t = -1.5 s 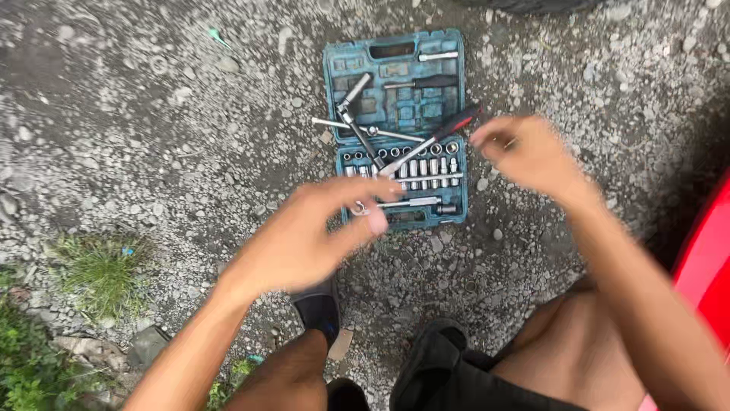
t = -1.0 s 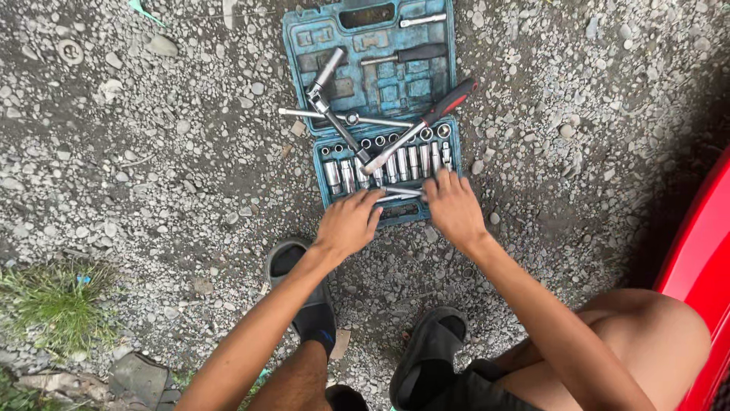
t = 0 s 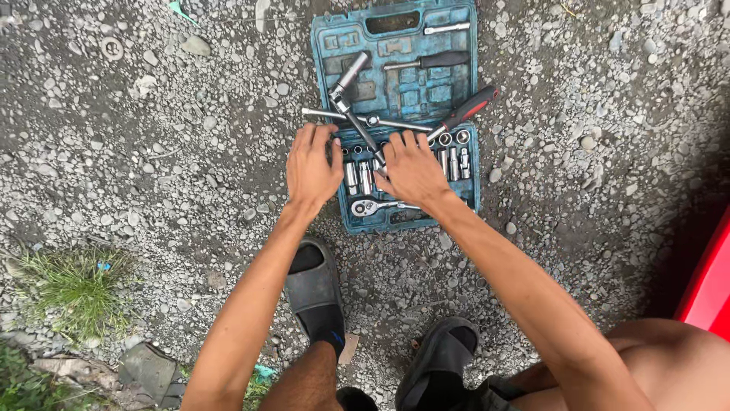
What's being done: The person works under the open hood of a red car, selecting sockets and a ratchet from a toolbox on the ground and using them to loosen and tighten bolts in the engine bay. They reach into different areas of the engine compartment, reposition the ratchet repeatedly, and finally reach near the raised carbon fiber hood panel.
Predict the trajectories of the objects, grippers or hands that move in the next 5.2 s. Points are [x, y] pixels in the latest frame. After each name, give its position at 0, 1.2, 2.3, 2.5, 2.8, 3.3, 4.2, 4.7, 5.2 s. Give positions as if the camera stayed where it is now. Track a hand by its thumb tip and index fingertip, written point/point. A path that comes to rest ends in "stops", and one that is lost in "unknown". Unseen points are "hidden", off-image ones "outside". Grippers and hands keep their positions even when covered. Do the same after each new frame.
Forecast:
silver ratchet wrench: [394, 204] [403, 207] [463, 208] [540, 244] [526, 281] [505, 297] [485, 307] [535, 277] [512, 281]
long chrome extension bar: [411, 207] [420, 195] [442, 231] [445, 236] [435, 234] [482, 270] [475, 273] [516, 254] [498, 252]
ratchet with red and black handle: [440, 129] [458, 55] stops
black flex handle with chrome socket: [349, 113] [378, 99] stops
left hand: [335, 141]/[333, 130] [369, 224]/[364, 204] [377, 255]/[393, 250] [421, 271]/[427, 262] [418, 277]/[423, 264] [448, 262]/[448, 259] [443, 269]/[447, 260] [420, 178]/[436, 152] [439, 182]/[435, 165]
right hand: [372, 176]/[393, 153] [442, 213]/[441, 202] [438, 201]/[444, 182] [548, 206]/[517, 214] [540, 247]/[517, 245] [509, 263]/[484, 264] [489, 263]/[475, 271] [516, 262]/[516, 276] [493, 269]/[491, 267]

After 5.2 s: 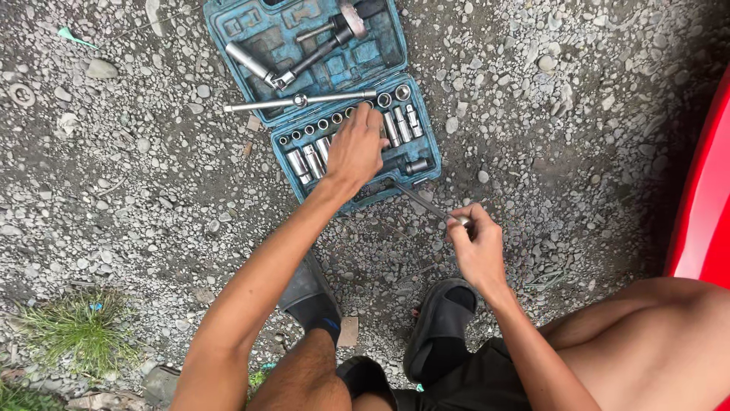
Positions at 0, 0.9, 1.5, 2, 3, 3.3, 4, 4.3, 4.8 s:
silver ratchet wrench: [468, 227] [525, 251] [528, 260] [528, 266] hidden hidden hidden hidden hidden
long chrome extension bar: [424, 202] [452, 208] [451, 216] [447, 228] outside hidden hidden hidden hidden
chrome deep socket: [381, 144] [384, 172] [371, 173] [378, 196] hidden hidden hidden hidden hidden
left hand: [384, 142]/[374, 126] [372, 167]/[378, 161] [369, 173]/[375, 165] [385, 204]/[391, 197] outside outside unknown
right hand: [451, 219]/[451, 217] [492, 227]/[491, 233] [490, 235]/[492, 238] [490, 244]/[496, 250] unknown

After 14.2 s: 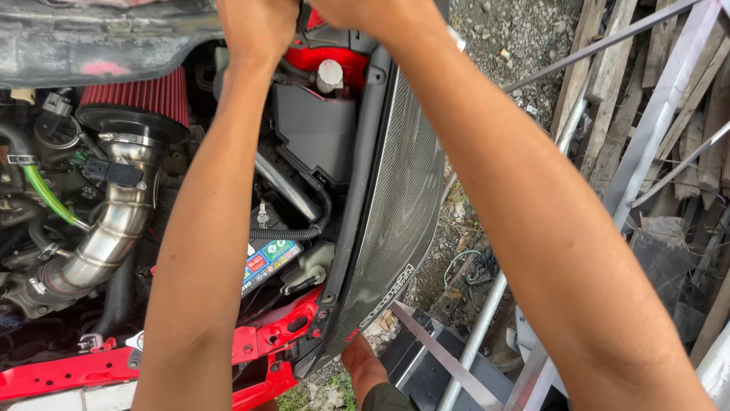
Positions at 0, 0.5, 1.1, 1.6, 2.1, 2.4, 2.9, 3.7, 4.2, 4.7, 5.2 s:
silver ratchet wrench: hidden hidden outside [351, 53] [340, 49] outside outside [353, 41] [369, 44] [368, 38] [348, 49]

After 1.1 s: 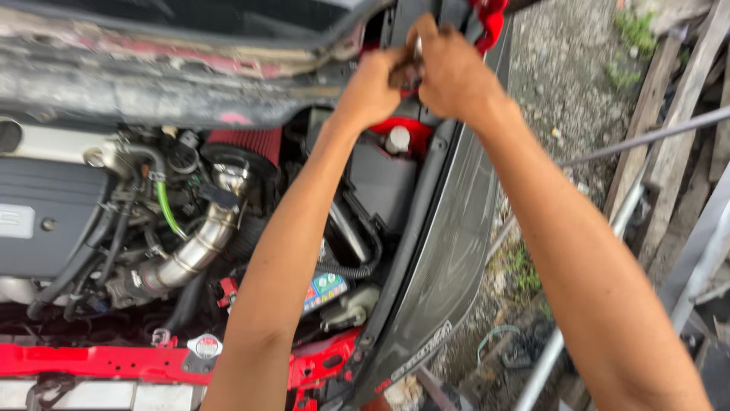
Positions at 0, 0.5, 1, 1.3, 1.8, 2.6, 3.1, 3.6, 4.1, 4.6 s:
silver ratchet wrench: [417, 53] [424, 128] [415, 124] [474, 61] [478, 74] [428, 119] [442, 123] [442, 119] [424, 125] [405, 120]
long chrome extension bar: hidden hidden hidden hidden hidden [387, 77] [404, 87] hidden hidden hidden
left hand: [406, 72]/[412, 63] [397, 57]/[396, 59] [386, 56]/[386, 66] [389, 66]/[393, 56] [389, 68]/[396, 55] [371, 95]/[381, 84] [406, 73]/[408, 71] [398, 77]/[414, 61] [395, 66]/[397, 63] [401, 74]/[400, 66]
right hand: [426, 70]/[413, 40] [393, 35]/[418, 46] [383, 44]/[414, 49] [390, 61]/[400, 30] [395, 65]/[408, 41] [396, 53]/[413, 65] [404, 67]/[413, 72] [398, 67]/[413, 65] [397, 57]/[414, 51] [398, 56]/[412, 53]

